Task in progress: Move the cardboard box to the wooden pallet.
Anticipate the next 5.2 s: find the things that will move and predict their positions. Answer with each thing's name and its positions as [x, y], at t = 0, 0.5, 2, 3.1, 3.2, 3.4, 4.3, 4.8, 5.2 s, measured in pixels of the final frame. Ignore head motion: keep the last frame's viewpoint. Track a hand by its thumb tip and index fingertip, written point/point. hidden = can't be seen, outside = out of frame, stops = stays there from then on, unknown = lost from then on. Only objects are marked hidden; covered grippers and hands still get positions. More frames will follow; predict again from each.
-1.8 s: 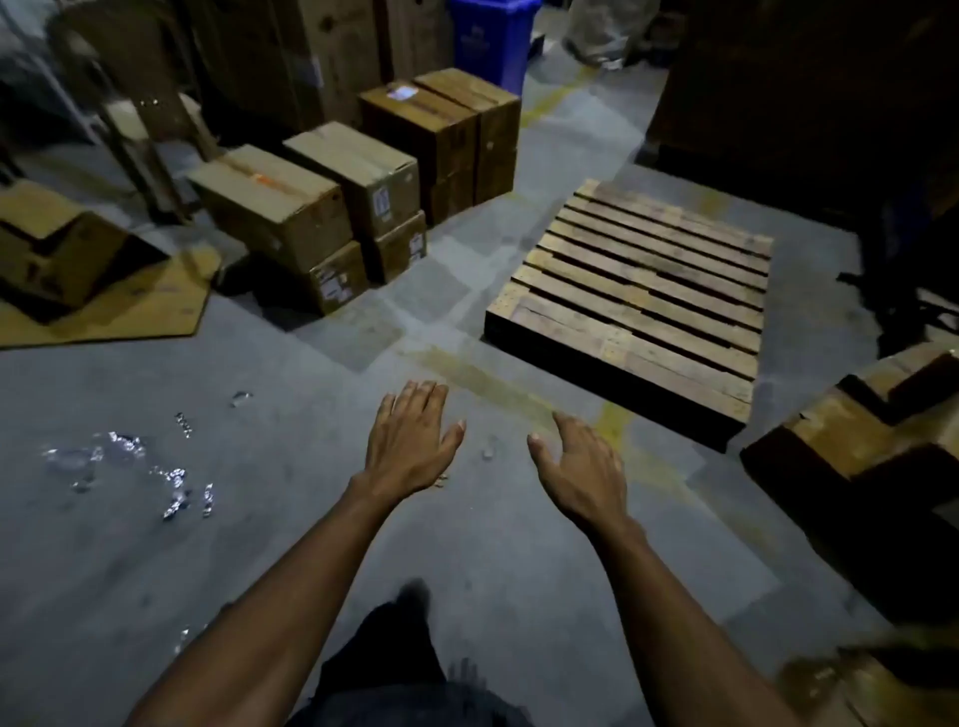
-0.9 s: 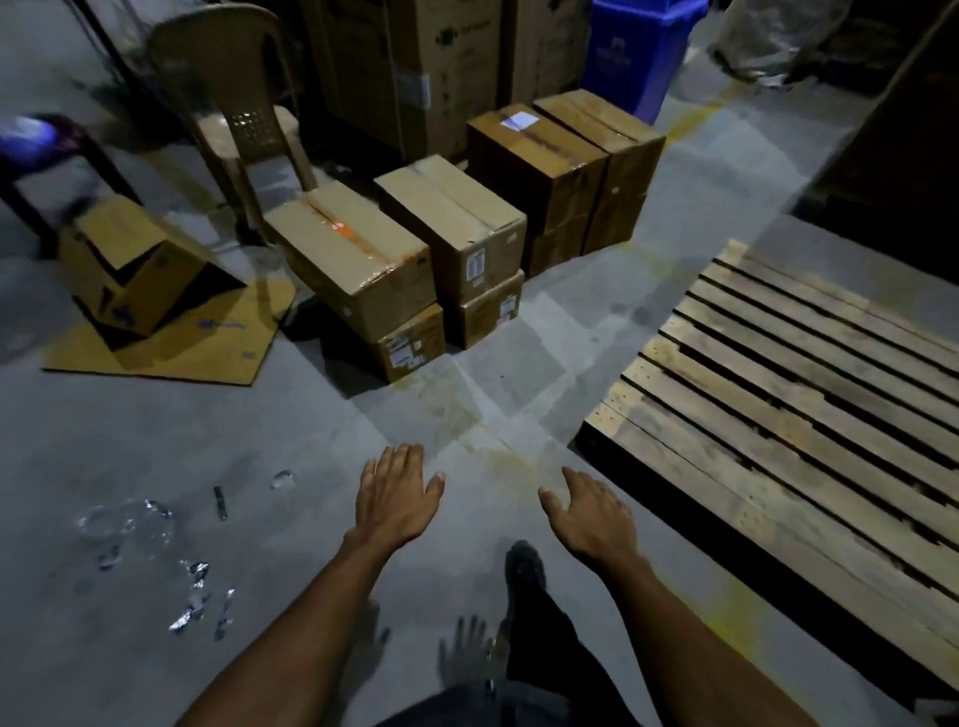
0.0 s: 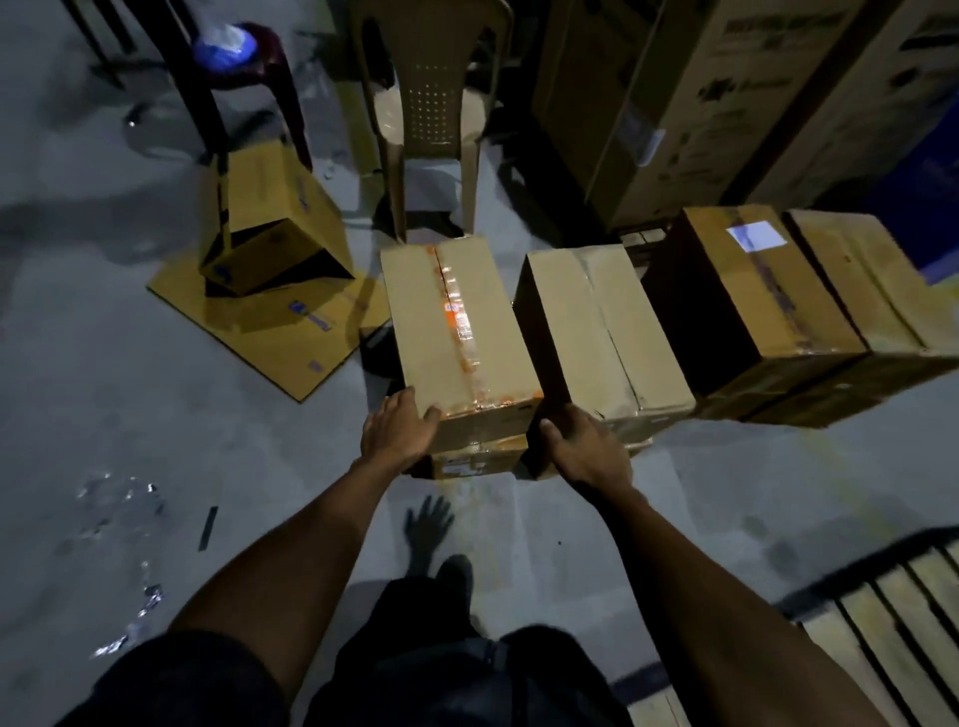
cardboard box with orange logo tape: [460, 337] [460, 337] [464, 324] [628, 467] [681, 511] [806, 632] outside outside outside
left hand: [436, 403]/[415, 389] [414, 321]/[388, 330] [426, 311]/[416, 328] [584, 406]/[551, 416] [650, 445]/[600, 445] [802, 571]/[734, 545] outside outside outside
right hand: [543, 420]/[561, 413] [516, 296]/[528, 298] [507, 298]/[523, 306] [725, 519]/[739, 539] [793, 579]/[791, 599] outside outside outside outside

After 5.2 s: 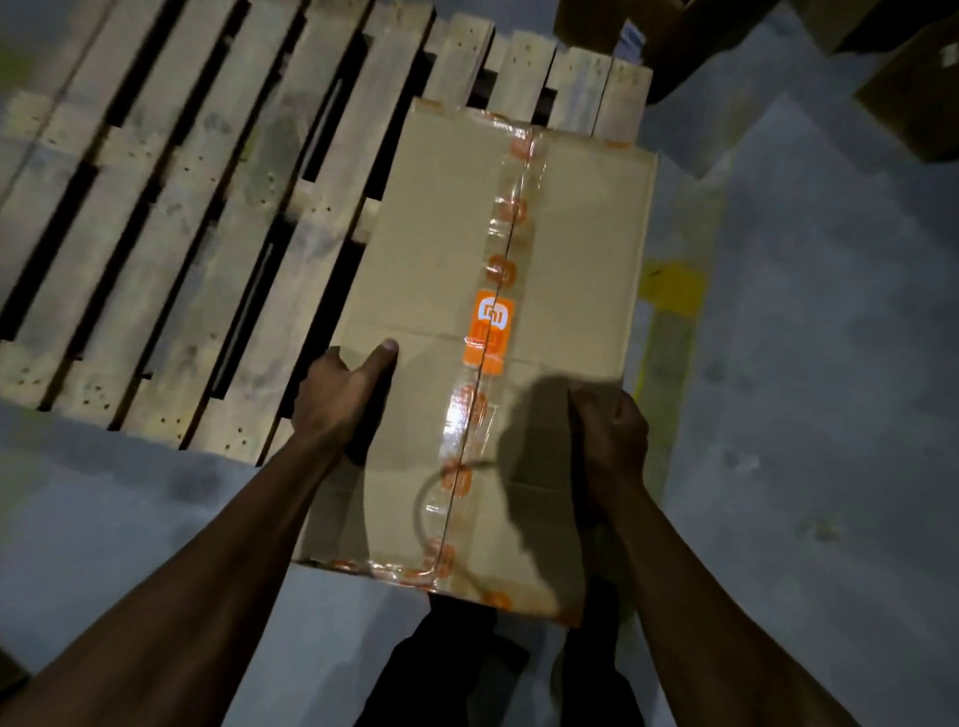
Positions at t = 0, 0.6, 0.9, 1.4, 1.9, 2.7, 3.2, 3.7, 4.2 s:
cardboard box with orange logo tape: [482, 352] [495, 340] [496, 337] [493, 345] [478, 381] [481, 387] [482, 392] [485, 402] [502, 406]
left hand: [391, 340]/[369, 366] [417, 384]/[372, 342] [407, 432]/[353, 389] [392, 440]/[364, 457] [380, 493]/[349, 496] [378, 489]/[344, 488] [384, 498]/[348, 498] [383, 507]/[346, 509] [305, 654]/[262, 605]
right hand: [576, 389]/[582, 395] [559, 432]/[598, 409] [545, 485]/[575, 454] [561, 473]/[587, 452] [546, 513]/[571, 491] [547, 522]/[572, 501] [549, 529]/[574, 506] [539, 549]/[574, 526] [507, 658]/[530, 593]

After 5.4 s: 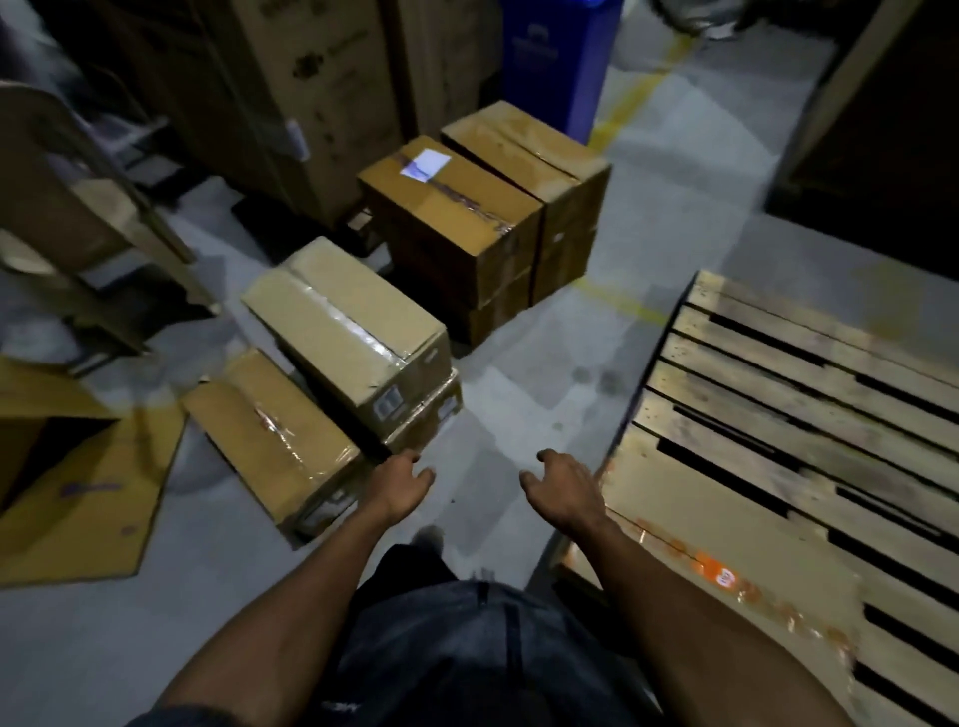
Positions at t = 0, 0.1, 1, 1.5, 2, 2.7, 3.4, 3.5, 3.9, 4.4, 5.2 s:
pale cardboard box with clear tape: [352, 333] [352, 333] [352, 333] [352, 333] [343, 334] [351, 336] [362, 311] [367, 304] [437, 283] [581, 227] [742, 218]
left hand: [432, 470]/[419, 463] [409, 460]/[400, 459] [284, 307]/[290, 334] [300, 305]/[306, 322] [297, 328]/[288, 352] [303, 321]/[302, 343] [273, 268]/[274, 298] [275, 257]/[274, 287] [353, 199]/[351, 232] [541, 129]/[523, 163] [768, 100]/[739, 131]
right hand: [524, 471]/[541, 458] [502, 459]/[519, 446] [366, 282]/[392, 273] [369, 273]/[386, 272] [353, 285]/[373, 274] [352, 283]/[375, 276] [374, 259]/[415, 259] [383, 255]/[425, 256] [475, 231]/[513, 243] [651, 172]/[680, 194] [817, 177]/[826, 217]

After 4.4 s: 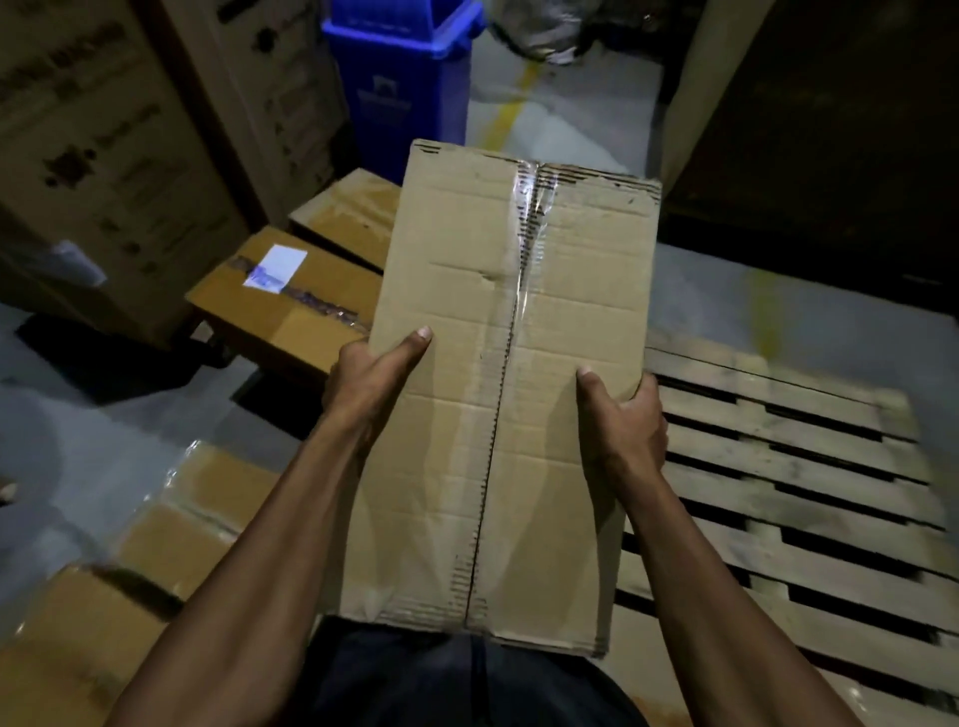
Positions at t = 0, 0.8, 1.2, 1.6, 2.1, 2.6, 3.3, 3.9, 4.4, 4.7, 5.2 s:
pale cardboard box with clear tape: [499, 397] [681, 301] [699, 357] [725, 432] [738, 512] [734, 544] [728, 549] [726, 544] stops
left hand: [425, 327]/[407, 348] [684, 217]/[651, 240] [750, 281]/[709, 300] [770, 382]/[723, 380] [776, 478]/[731, 460] [747, 506]/[723, 482] [724, 519]/[722, 493] [713, 510]/[709, 488] [711, 509]/[703, 482] [707, 510]/[696, 483] [689, 518]/[713, 488]
right hand: [587, 364]/[622, 369] [764, 319]/[779, 360] [778, 408]/[786, 455] [774, 497]/[774, 551] [764, 569]/[766, 626] [741, 601]/[739, 646] [711, 590]/[737, 649] [696, 586]/[719, 645] [689, 584]/[709, 637] [685, 582]/[703, 636] [672, 589]/[697, 622]

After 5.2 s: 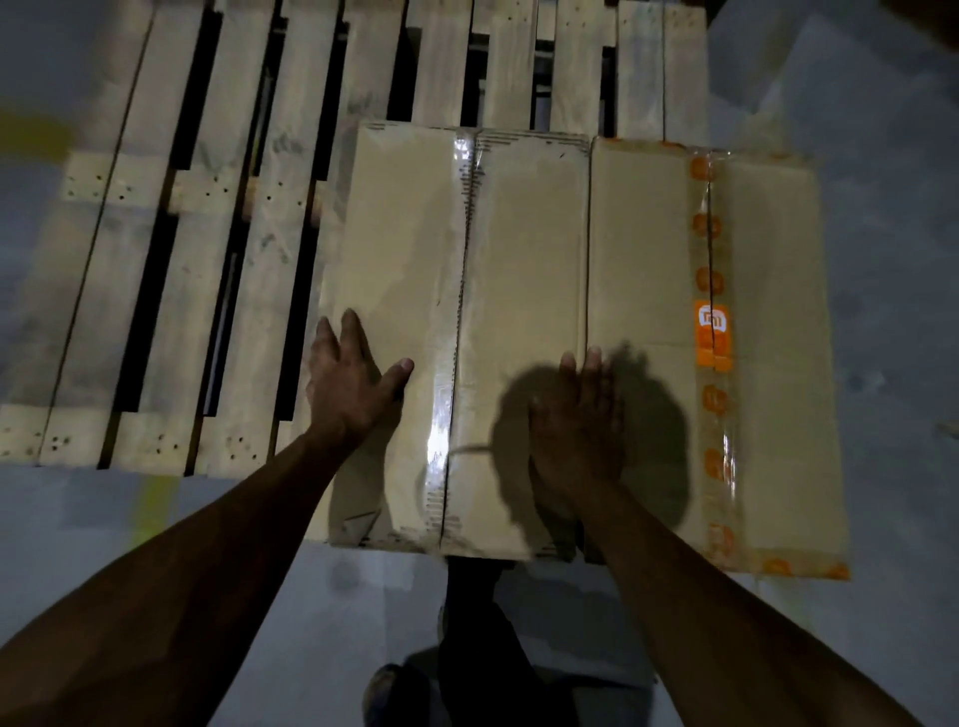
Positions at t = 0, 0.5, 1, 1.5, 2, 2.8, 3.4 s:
pale cardboard box with clear tape: [457, 337] [440, 436] [427, 482] [425, 472] [354, 542] stops
left hand: [407, 359]/[341, 310] [408, 536]/[362, 448] [370, 546]/[366, 456] [380, 545]/[367, 454] [368, 577]/[354, 507] unknown
right hand: [537, 401]/[572, 356] [519, 571]/[571, 478] [596, 573]/[565, 487] [591, 570]/[563, 483] [510, 600]/[530, 551] unknown

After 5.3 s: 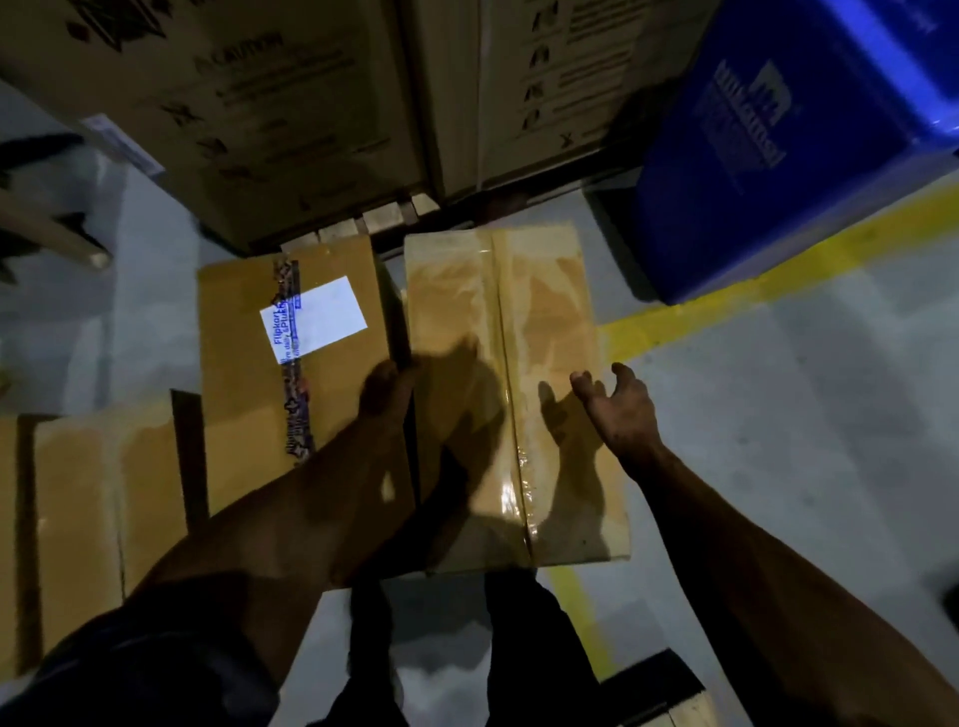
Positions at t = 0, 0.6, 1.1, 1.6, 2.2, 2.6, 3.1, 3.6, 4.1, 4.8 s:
worn brown cardboard box with tan tape: [509, 390] [510, 394] [521, 405] [582, 423] [616, 608] outside outside outside outside outside
right hand: [573, 368]/[616, 366] [567, 416]/[602, 424] [581, 409]/[607, 429] [678, 437]/[700, 478] outside outside outside outside outside outside

